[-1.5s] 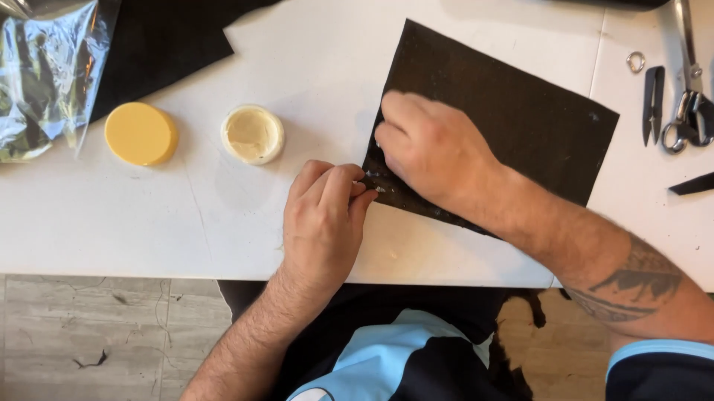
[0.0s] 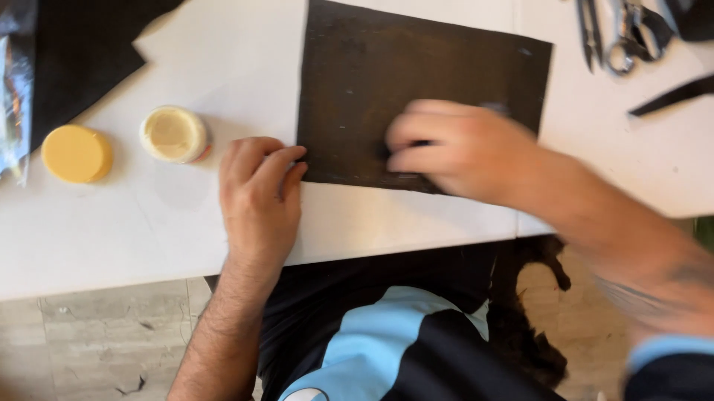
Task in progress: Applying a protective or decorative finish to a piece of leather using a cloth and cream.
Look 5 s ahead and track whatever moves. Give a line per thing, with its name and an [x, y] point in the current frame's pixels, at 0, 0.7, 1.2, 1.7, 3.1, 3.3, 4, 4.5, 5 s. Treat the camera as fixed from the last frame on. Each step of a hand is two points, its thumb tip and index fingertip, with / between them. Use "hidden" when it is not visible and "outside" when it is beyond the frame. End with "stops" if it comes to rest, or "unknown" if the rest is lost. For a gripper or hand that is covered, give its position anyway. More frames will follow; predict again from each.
rectangular dark leather piece: [422, 98] [436, 102] [437, 80] [406, 79] [404, 73] [403, 74] [405, 75] [411, 71] [399, 80]
small dark cloth: [404, 151] [652, 188] [599, 181] [541, 93] hidden [556, 62] [537, 77] [523, 89] [501, 75]
left hand: [295, 156]/[298, 153] [373, 174]/[376, 168] [400, 144]/[393, 167] [440, 177]/[473, 96] [437, 175]/[474, 92] [436, 176]/[472, 93] [418, 170]/[433, 61] [418, 170]/[438, 61] [412, 175]/[431, 65]
right hand: [425, 149]/[404, 167] [643, 150]/[647, 147] [592, 148]/[604, 133] [528, 95]/[526, 104] [520, 36]/[531, 34] [534, 41]/[538, 42] [487, 122]/[495, 127] [477, 94]/[477, 99] [461, 74]/[467, 81]

